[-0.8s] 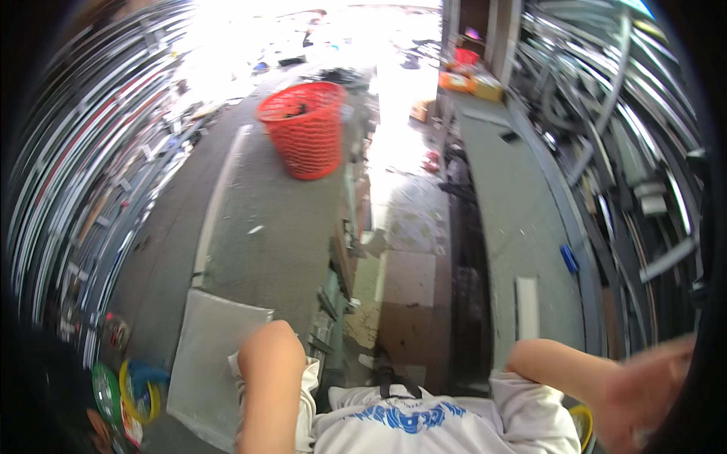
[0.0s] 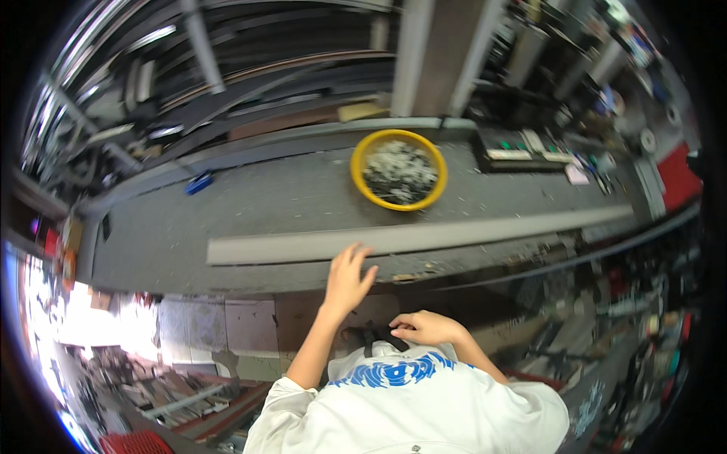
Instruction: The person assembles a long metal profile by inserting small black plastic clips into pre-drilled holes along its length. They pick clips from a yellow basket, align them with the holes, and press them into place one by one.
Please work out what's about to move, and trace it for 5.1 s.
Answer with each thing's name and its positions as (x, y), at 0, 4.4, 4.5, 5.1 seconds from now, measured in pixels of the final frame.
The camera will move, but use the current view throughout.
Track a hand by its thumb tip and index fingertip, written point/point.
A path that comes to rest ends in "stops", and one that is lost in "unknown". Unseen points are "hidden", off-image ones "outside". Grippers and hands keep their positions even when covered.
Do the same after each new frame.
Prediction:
right hand: (393, 333)/(392, 327) (425, 178)/(427, 175) (421, 180)/(419, 178) (419, 181)/(414, 173)

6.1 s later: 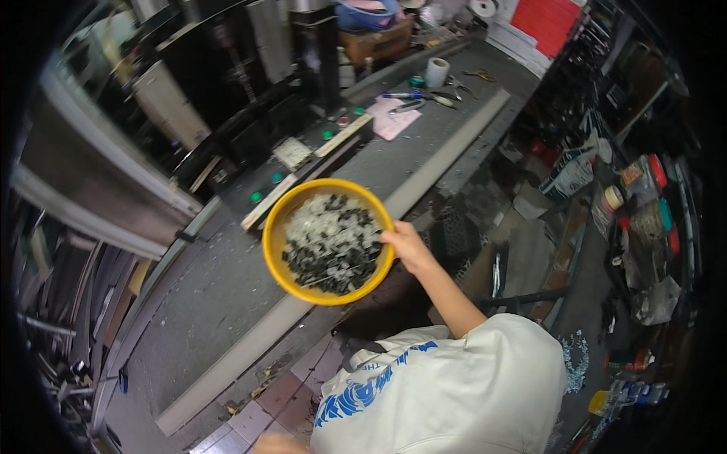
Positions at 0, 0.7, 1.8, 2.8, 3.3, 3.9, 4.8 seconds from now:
yellow plastic basket of clips: (329, 242) (530, 144) (468, 68) stops
long gray metal profile: (290, 312) (290, 312) (290, 312) (290, 312) (290, 312) (340, 254) (339, 253)
left hand: outside (491, 179)/(487, 169) (468, 141)/(457, 130) (482, 207)/(481, 224) (500, 163)/(493, 175) (489, 119)/(469, 115) (486, 119)/(469, 114)
right hand: (380, 235)/(372, 231) (544, 178)/(542, 175) (495, 77)/(492, 74) (508, 161)/(511, 168) (518, 127)/(516, 129) (492, 68)/(492, 67) (503, 111)/(504, 109)

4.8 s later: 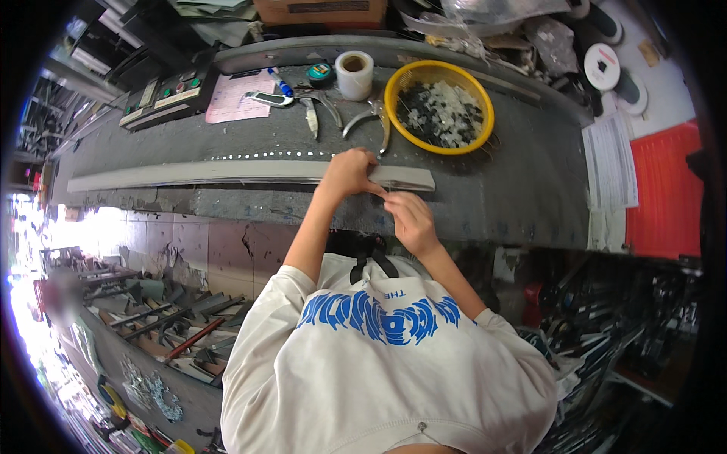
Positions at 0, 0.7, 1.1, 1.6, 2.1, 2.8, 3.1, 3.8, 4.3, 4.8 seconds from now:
thin gray cord: hidden hidden (223, 234) (188, 236) (169, 235) (146, 246) (390, 212) (340, 193) (327, 245) (345, 202)
left hand: (382, 193)/(371, 165) (182, 188)/(176, 182) (74, 215)/(71, 218) (65, 208)/(67, 208) (75, 254)/(80, 244) (74, 215)/(82, 220) (404, 219)/(405, 236) (169, 158)/(175, 159) (404, 213)/(390, 213) (356, 123)/(351, 134)
right hand: (396, 209)/(392, 206) (385, 214)/(387, 202) (256, 224)/(260, 220) (251, 218)/(257, 216) (217, 210)/(216, 204) (498, 282)/(496, 278) (437, 269)/(430, 260) (510, 300)/(504, 303) (408, 224)/(379, 225) (386, 268)/(380, 270)

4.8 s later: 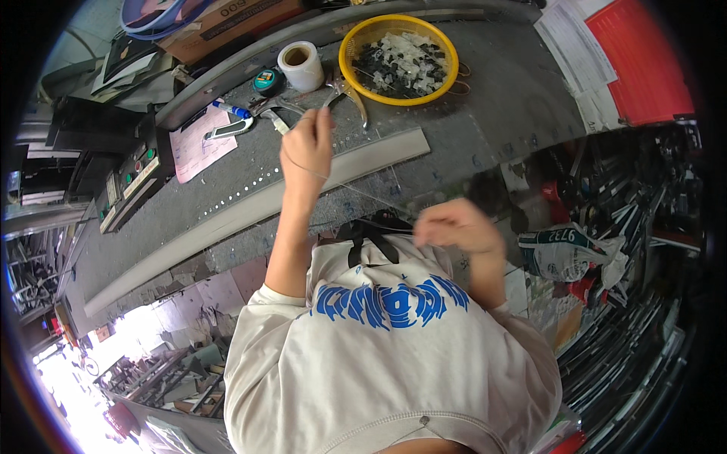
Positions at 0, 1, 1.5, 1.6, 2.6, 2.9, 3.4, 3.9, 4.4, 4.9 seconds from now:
thin gray cord: (358, 192) (418, 190) (454, 147) (451, 156) (472, 113) (473, 120) (472, 124) (421, 144) (407, 160) (401, 155)
small black plastic clip: hidden hidden hidden hidden hidden hidden (388, 55) (408, 136) (398, 152) (398, 153)
left hand: (330, 112)/(329, 124) (431, 198)/(429, 181) (400, 169)/(402, 179) (417, 171)/(415, 176) (365, 77)/(356, 74) (364, 74)/(357, 74) (390, 58)/(384, 62) (396, 133)/(412, 137) (385, 152)/(401, 152) (390, 160)/(391, 155)
right hand: (427, 236)/(420, 240) (431, 191)/(432, 203) (513, 121)/(507, 141) (518, 115)/(516, 135) (479, 115)/(472, 115) (479, 121)/(474, 123) (474, 126)/(474, 127) (428, 150)/(435, 153) (414, 165)/(421, 168) (410, 151)/(404, 157)

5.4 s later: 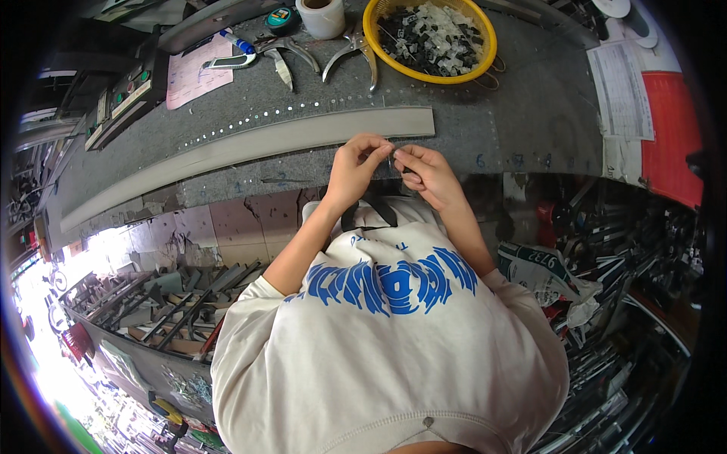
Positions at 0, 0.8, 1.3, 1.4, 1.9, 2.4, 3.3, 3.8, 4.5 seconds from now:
long gray metal profile: (233, 149) (233, 149) (233, 149) (233, 149) (233, 149) (219, 154) (219, 152) (234, 139) (234, 139)
thin gray cord: (392, 159) (389, 161) (389, 162) (389, 161) (335, 161) (376, 162) (419, 72) (419, 37) (455, 45)
small black plastic clip: (398, 162) (385, 172) (383, 168) (383, 168) hidden hidden hidden hidden hidden
left hand: (387, 149)/(387, 149) (385, 177)/(383, 167) (385, 177)/(384, 166) (385, 177)/(383, 167) (269, 156)/(265, 154) (370, 140)/(369, 107) (385, 137)/(372, 107) (297, 47)/(324, 55) outside
right hand: (400, 155)/(394, 157) (399, 174)/(400, 173) (397, 175)/(399, 173) (396, 173)/(398, 171) (392, 168)/(395, 169) (390, 156)/(392, 157) (469, 63)/(457, 64) (543, 35)/(535, 29) (496, 102)/(481, 115)

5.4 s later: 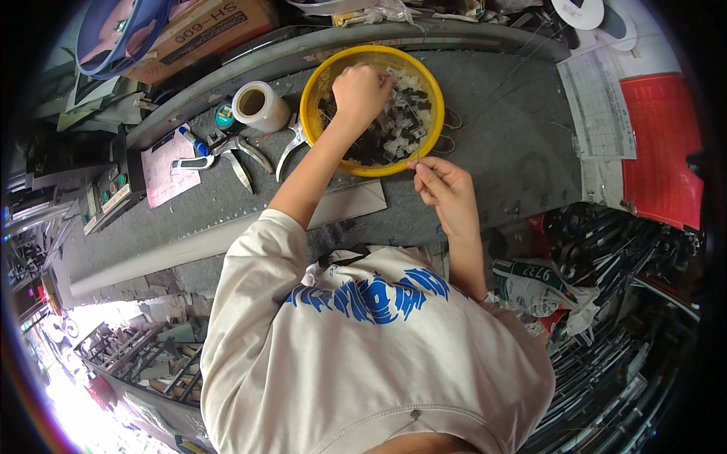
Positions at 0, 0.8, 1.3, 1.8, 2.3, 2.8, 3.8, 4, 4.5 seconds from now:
thin gray cord: (409, 165) (383, 158) (370, 167) (371, 167) (369, 170) (368, 167) (411, 180) (445, 173) (448, 146)
small translucent plastic clip: hidden (373, 144) (364, 158) (365, 158) (367, 160) (368, 162) (328, 117) hidden hidden
left hand: (393, 82)/(385, 80) (354, 137)/(369, 141) (347, 155)/(362, 157) (346, 156)/(362, 156) (353, 160)/(363, 157) (352, 162)/(365, 150) (333, 123)/(326, 111) (379, 142)/(377, 136) (389, 140)/(383, 135)
right hand: (420, 166)/(409, 165) (390, 162)/(386, 170) (373, 171)/(370, 183) (374, 171)/(370, 180) (371, 174)/(369, 180) (370, 174)/(370, 180) (443, 147)/(428, 160) (467, 151)/(451, 161) (455, 152)/(441, 162)

